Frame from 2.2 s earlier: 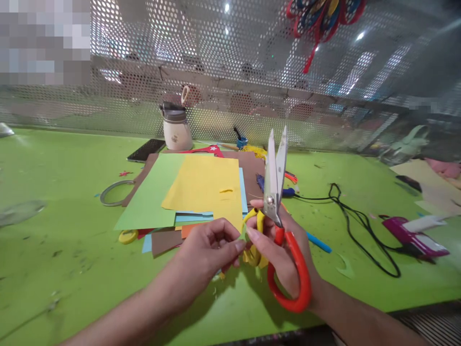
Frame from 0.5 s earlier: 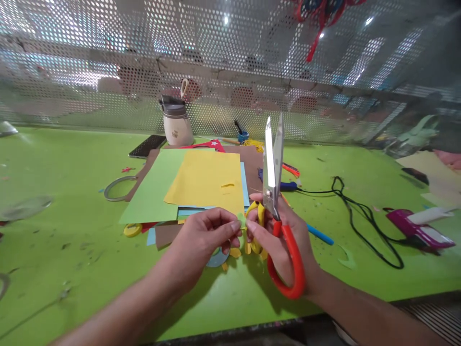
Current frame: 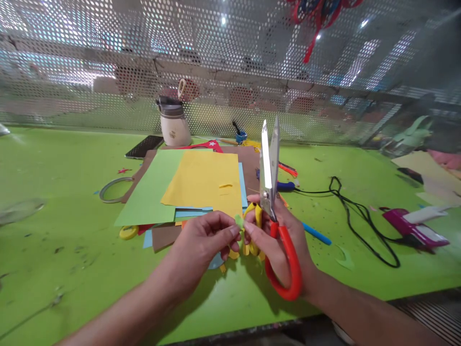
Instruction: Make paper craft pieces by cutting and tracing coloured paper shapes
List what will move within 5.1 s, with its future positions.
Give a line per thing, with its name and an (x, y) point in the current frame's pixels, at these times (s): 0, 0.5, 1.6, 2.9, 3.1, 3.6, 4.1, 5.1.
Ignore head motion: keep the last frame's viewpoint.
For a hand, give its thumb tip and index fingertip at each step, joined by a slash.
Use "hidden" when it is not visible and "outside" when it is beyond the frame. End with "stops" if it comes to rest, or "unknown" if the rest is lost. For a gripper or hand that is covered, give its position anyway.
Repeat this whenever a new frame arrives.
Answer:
large scissors with red and yellow handles: (268, 204) (261, 202) (244, 238) (244, 240) (243, 240) (243, 238) (264, 204) (249, 216)
small green paper piece: (240, 223) (230, 213) (209, 199) (211, 203) (211, 202) (209, 201) (233, 225) (237, 246)
left hand: (245, 228)/(239, 237) (234, 218)/(229, 226) (209, 205)/(204, 212) (211, 210)/(206, 217) (210, 210)/(205, 216) (208, 207)/(203, 213) (236, 225)/(228, 235) (242, 250)/(236, 256)
right hand: (245, 227)/(251, 202) (246, 219)/(245, 205) (235, 268)/(236, 255) (232, 269)/(239, 259) (231, 268)/(226, 246) (232, 266)/(229, 244) (250, 226)/(246, 207) (242, 249)/(228, 221)

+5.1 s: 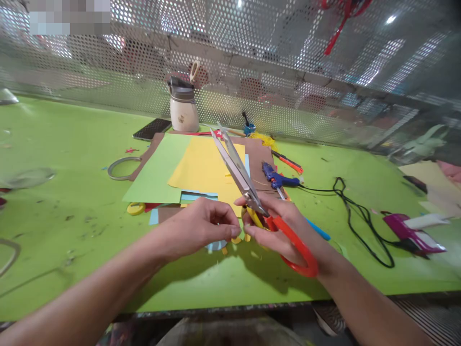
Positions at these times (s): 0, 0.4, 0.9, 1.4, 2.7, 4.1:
large scissors with red and yellow handles: (255, 202) (255, 199) (254, 194) (261, 200) (254, 214) (252, 215)
small green paper piece: (241, 229) (244, 229) (246, 233) (221, 188) (244, 173) (241, 178)
left hand: (247, 233)/(240, 238) (249, 231)/(244, 238) (250, 233)/(244, 238) (225, 188)/(221, 195) (251, 175)/(248, 187) (244, 177)/(240, 186)
right hand: (246, 232)/(234, 205) (248, 228)/(235, 204) (247, 226)/(235, 200) (255, 215)/(241, 204) (252, 229)/(233, 215) (242, 229)/(232, 218)

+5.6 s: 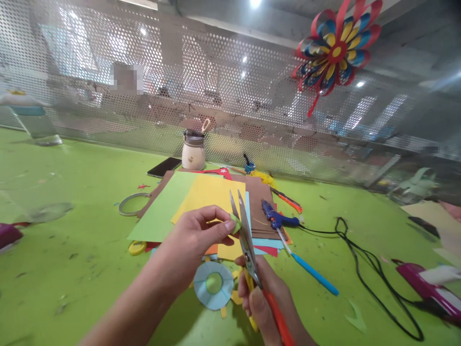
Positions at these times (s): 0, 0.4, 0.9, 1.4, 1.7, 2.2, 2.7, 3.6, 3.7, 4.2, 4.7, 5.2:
large scissors with red and yellow handles: (251, 263) (250, 266) (251, 268) (251, 269) (251, 270) (250, 271) (250, 266) (282, 225) (279, 226) (289, 223) (298, 226) (286, 228)
small green paper piece: (236, 226) (234, 226) (230, 225) (229, 225) (229, 227) (228, 227) (225, 226) (257, 257) (257, 261) (259, 253) (263, 250) (258, 258)
left hand: (242, 224)/(233, 230) (241, 224)/(230, 231) (236, 225)/(230, 233) (237, 226)/(231, 233) (236, 226)/(230, 234) (236, 228)/(228, 237) (232, 226)/(224, 232) (268, 261)/(255, 269) (269, 264)/(256, 273) (262, 250)/(260, 266) (275, 258)/(262, 266) (265, 264)/(254, 270)
right hand: (249, 279)/(233, 267) (246, 277)/(233, 272) (246, 289)/(235, 276) (246, 288)/(234, 278) (247, 288)/(234, 277) (248, 292)/(235, 280) (249, 283)/(236, 275) (266, 252)/(264, 229) (262, 256)/(261, 231) (268, 246)/(269, 224) (273, 243)/(277, 222) (267, 252)/(266, 229)

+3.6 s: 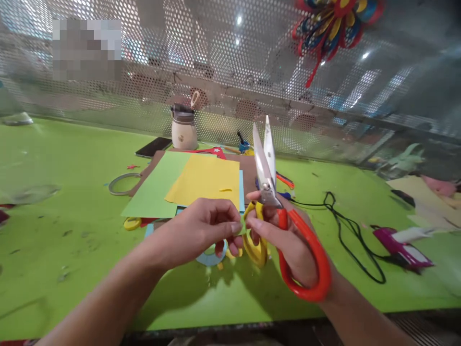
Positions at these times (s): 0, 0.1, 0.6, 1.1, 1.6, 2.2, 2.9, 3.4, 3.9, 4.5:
large scissors with red and yellow handles: (269, 195) (266, 196) (276, 194) (284, 196) (273, 198) (268, 203) (286, 201) (285, 202) stops
small green paper piece: (243, 225) (244, 228) (246, 222) (250, 219) (246, 226) (242, 228) (252, 212) stops
left hand: (254, 227)/(242, 236) (254, 230)/(243, 239) (249, 219)/(247, 233) (261, 225)/(249, 233) (252, 231)/(242, 237) (244, 235)/(239, 239) (253, 220)/(250, 223) (253, 216)/(249, 225) stops
right hand: (253, 220)/(252, 200) (249, 223)/(248, 202) (255, 215)/(257, 196) (260, 212)/(265, 194) (254, 220)/(254, 200) (249, 228)/(250, 206) (259, 215)/(267, 199) stops

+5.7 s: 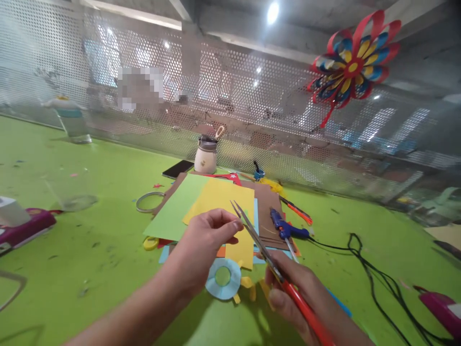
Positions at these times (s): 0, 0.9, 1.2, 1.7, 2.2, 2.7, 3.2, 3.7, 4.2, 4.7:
large scissors with red and yellow handles: (275, 270) (275, 272) (274, 273) (273, 270) (273, 271) (291, 242) (289, 236) (303, 236) (302, 240) (290, 237)
small green paper piece: (244, 218) (248, 222) (247, 223) (248, 222) (246, 221) (252, 231) (269, 264) (275, 258) (273, 261) (268, 258)
left hand: (246, 222)/(241, 228) (246, 226)/(242, 231) (246, 227)/(243, 233) (247, 227)/(242, 233) (246, 226)/(241, 232) (253, 234)/(246, 242) (267, 263)/(262, 270) (274, 268)/(270, 269) (270, 261)/(271, 269) (276, 270)/(271, 278)
right hand: (266, 294)/(261, 283) (262, 291)/(258, 279) (261, 292)/(260, 283) (265, 288)/(259, 280) (263, 288)/(258, 281) (278, 256)/(273, 241) (272, 260)/(271, 236) (281, 254)/(283, 234) (279, 258)/(282, 236) (270, 257)/(272, 236)

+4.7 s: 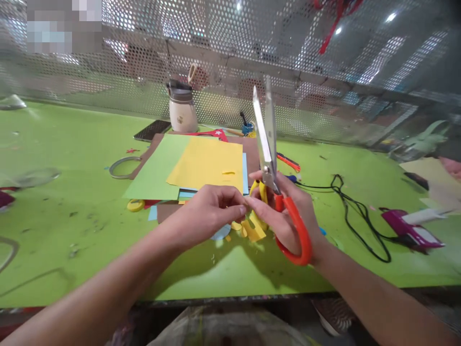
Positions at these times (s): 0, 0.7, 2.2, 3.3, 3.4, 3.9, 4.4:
large scissors with red and yellow handles: (269, 178) (277, 170) (263, 186) (263, 189) (263, 186) (264, 186) (259, 187)
small green paper piece: (247, 202) (247, 199) (241, 204) (242, 207) (243, 205) (242, 207) (240, 211)
left hand: (255, 211)/(251, 218) (248, 202)/(250, 205) (245, 207)/(240, 212) (253, 207)/(244, 212) (252, 207)/(245, 212) (243, 207)/(243, 209) (249, 207)/(242, 215)
right hand: (249, 200)/(251, 180) (252, 195)/(256, 172) (246, 204)/(245, 187) (247, 210)/(246, 188) (247, 209)/(246, 188) (247, 208)/(248, 185) (246, 211)/(243, 187)

